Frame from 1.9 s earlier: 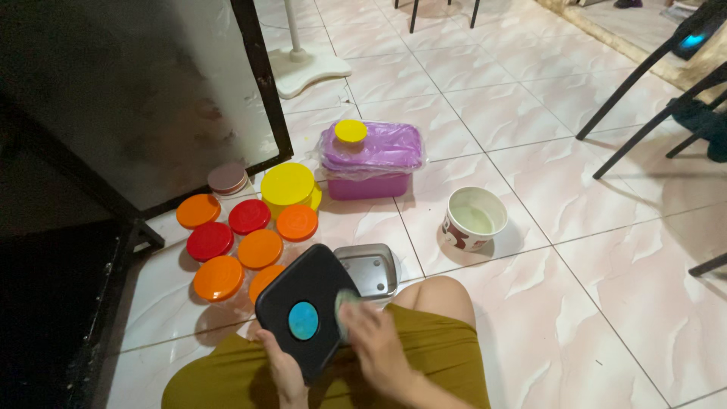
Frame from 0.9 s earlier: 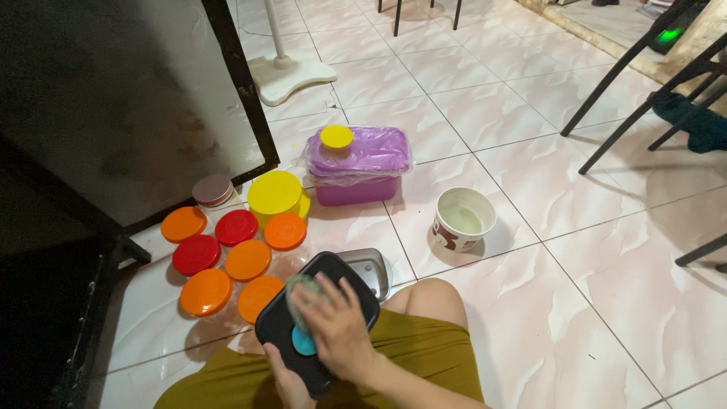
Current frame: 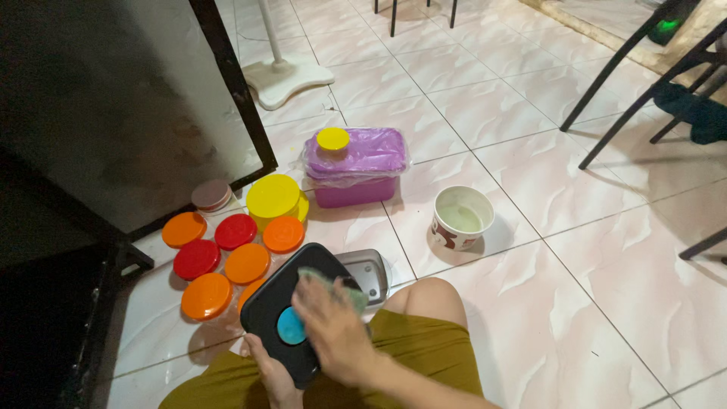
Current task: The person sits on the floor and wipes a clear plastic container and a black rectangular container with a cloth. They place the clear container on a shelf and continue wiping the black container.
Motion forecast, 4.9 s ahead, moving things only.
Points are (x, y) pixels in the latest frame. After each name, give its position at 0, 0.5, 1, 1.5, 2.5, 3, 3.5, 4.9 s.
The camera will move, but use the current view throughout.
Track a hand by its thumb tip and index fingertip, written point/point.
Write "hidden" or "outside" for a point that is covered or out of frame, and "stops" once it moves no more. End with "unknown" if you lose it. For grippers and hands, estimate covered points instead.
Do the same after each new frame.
black container lid with blue round vent: (304, 312) (306, 302) (342, 310) (341, 303) (338, 313) (313, 303) (292, 286) (313, 302)
green cleaning cloth: (331, 291) (323, 303) (298, 284) (285, 311) (292, 285) (344, 261) (345, 273) (369, 277)
left hand: (250, 336)/(286, 309) (244, 325)/(268, 296) (275, 315)/(298, 293) (275, 320)/(301, 294) (266, 321)/(295, 294) (260, 315)/(285, 300) (247, 324)/(263, 294) (256, 310)/(283, 291)
right hand: (313, 333)/(298, 301) (333, 326)/(336, 287) (328, 295)/(302, 270) (317, 335)/(291, 307) (319, 304)/(297, 285) (360, 288)/(345, 260) (357, 303)/(346, 273) (367, 286)/(363, 277)

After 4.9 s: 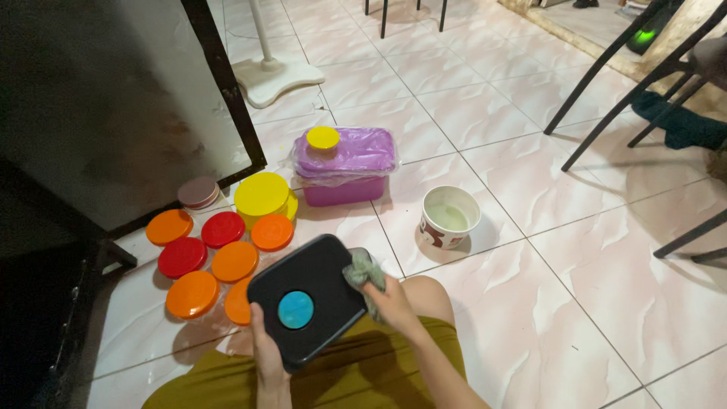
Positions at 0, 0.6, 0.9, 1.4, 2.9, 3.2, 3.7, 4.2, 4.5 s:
black container lid with blue round vent: (309, 300) (312, 282) (334, 294) (325, 297) (363, 328) (362, 325) (354, 316) (332, 317) (331, 319)
green cleaning cloth: (365, 276) (376, 283) (370, 253) (379, 291) (369, 276) (367, 275) (371, 258) (322, 305) (334, 295)
left hand: (252, 307)/(279, 289) (313, 301)/(283, 285) (319, 309)/(287, 282) (314, 313)/(290, 284) (343, 329)/(337, 303) (341, 328)/(337, 301) (336, 321)/(326, 300) (321, 321)/(315, 312) (319, 319)/(315, 308)
right hand: (363, 284)/(359, 276) (374, 283)/(369, 281) (368, 258)/(365, 254) (375, 293)/(371, 287) (380, 285)/(365, 276) (381, 282)/(364, 271) (372, 265)/(363, 255) (347, 304)/(322, 291) (352, 295)/(331, 283)

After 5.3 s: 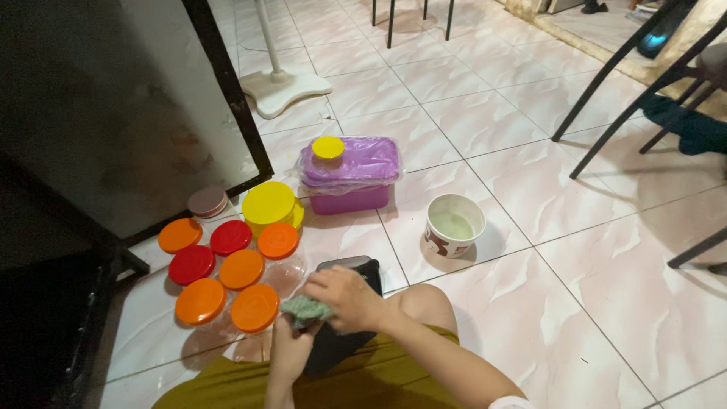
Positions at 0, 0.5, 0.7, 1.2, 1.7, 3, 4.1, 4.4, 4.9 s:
black container lid with blue round vent: (338, 324) (327, 279) (324, 292) (326, 296) (311, 288) (318, 287) stops
green cleaning cloth: (307, 309) (317, 269) (352, 233) (347, 246) (349, 258) (352, 257) (356, 266) (344, 291) (358, 283)
left hand: (324, 315)/(318, 304) (281, 302)/(303, 280) (278, 306)/(303, 283) (280, 306)/(299, 289) (269, 301)/(286, 286) (277, 307)/(293, 296) (279, 307)/(294, 289) (271, 309)/(289, 289) (269, 314)/(291, 289)
right hand: (325, 315)/(311, 296) (300, 318)/(297, 276) (340, 262)/(343, 231) (328, 282)/(332, 249) (331, 281)/(329, 257) (343, 273)/(334, 262) (340, 293)/(335, 264) (329, 325)/(322, 292) (341, 306)/(331, 280)

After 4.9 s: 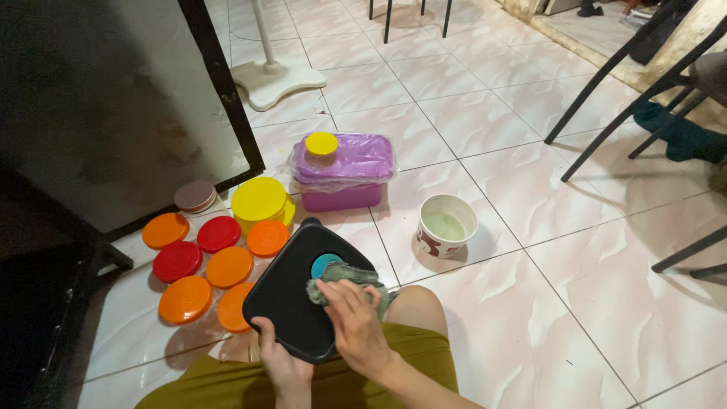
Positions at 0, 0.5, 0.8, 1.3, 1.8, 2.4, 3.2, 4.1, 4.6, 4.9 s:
black container lid with blue round vent: (309, 291) (310, 291) (329, 301) (318, 303) (331, 296) (313, 298) (308, 309) (299, 306) (283, 289) (284, 288)
green cleaning cloth: (348, 287) (343, 298) (326, 271) (343, 267) (313, 298) (298, 308) (347, 266) (346, 269) (322, 316) (337, 286)
left hand: (255, 318)/(278, 291) (258, 316)/(291, 297) (265, 321)/(293, 295) (259, 318)/(285, 295) (264, 323)/(287, 301) (246, 322)/(282, 305) (251, 324)/(273, 304) (239, 322)/(265, 300) (218, 332)/(240, 298) (226, 331)/(247, 298)
right hand: (330, 311)/(321, 284) (327, 331)/(315, 309) (307, 305)/(299, 278) (321, 290)/(318, 261) (286, 332)/(273, 307) (280, 347)/(264, 322) (339, 280)/(335, 258) (347, 284)/(341, 263) (332, 339)/(317, 325) (339, 314)/(325, 296)

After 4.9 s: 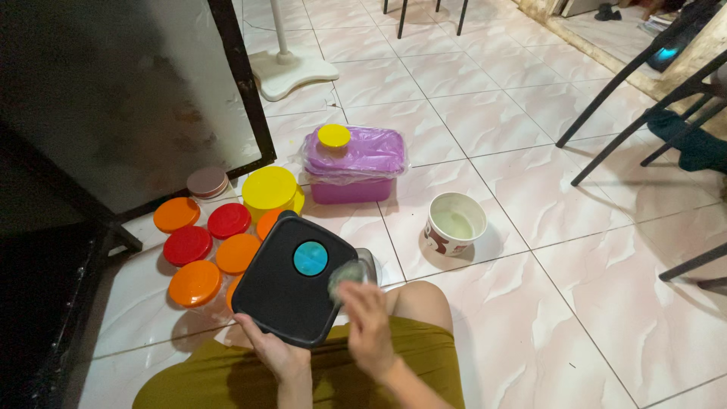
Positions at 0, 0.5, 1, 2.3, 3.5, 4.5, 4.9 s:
black container lid with blue round vent: (294, 279) (319, 281) (327, 290) (328, 307) (320, 302) (312, 280) (325, 288)
green cleaning cloth: (348, 279) (306, 309) (302, 293) (328, 265) (349, 271) (353, 286) (368, 285)
left hand: (237, 319)/(257, 287) (255, 320)/(286, 303) (261, 324)/(280, 299) (270, 316)/(292, 299) (277, 306)/(285, 296) (273, 314)/(280, 299) (283, 295)/(299, 277)
right hand: (349, 307)/(336, 288) (285, 341)/(274, 318) (287, 327)/(271, 302) (306, 286)/(306, 249) (340, 252)/(349, 236) (357, 264)/(360, 255) (361, 268)/(368, 264)

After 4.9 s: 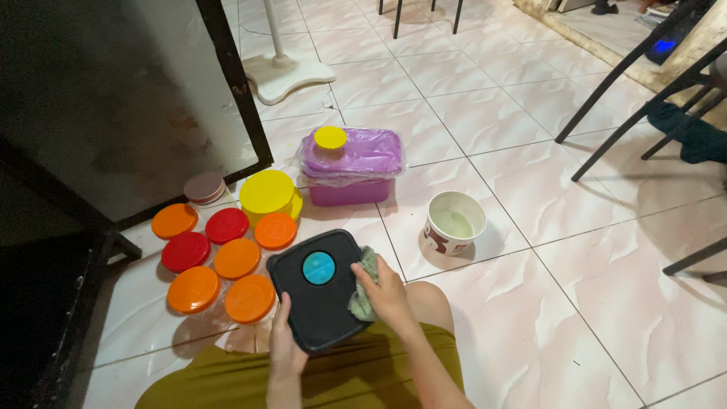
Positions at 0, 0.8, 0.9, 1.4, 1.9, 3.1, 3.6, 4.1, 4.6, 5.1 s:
black container lid with blue round vent: (323, 290) (296, 279) (292, 277) (298, 277) (334, 287) (327, 295) (322, 292) (329, 299) (325, 291) (316, 284)
green cleaning cloth: (366, 286) (335, 299) (320, 324) (334, 301) (315, 297) (334, 300) (328, 331) (331, 278) (354, 303) (331, 331)
left hand: (281, 297)/(297, 279) (268, 305)/(274, 286) (263, 305)/(276, 286) (268, 306)/(277, 285) (273, 318)/(299, 294) (301, 321)/(301, 301) (286, 322)/(312, 308) (295, 321)/(301, 301) (289, 315)/(296, 296) (279, 312)/(289, 298)
right hand: (358, 269)/(366, 265) (325, 332)/(322, 303) (316, 356)/(309, 326) (328, 342)/(324, 312) (301, 336)/(289, 311) (320, 278)/(335, 243) (304, 383)/(326, 310) (310, 290)/(314, 259) (339, 331)/(338, 293) (331, 349)/(308, 337)

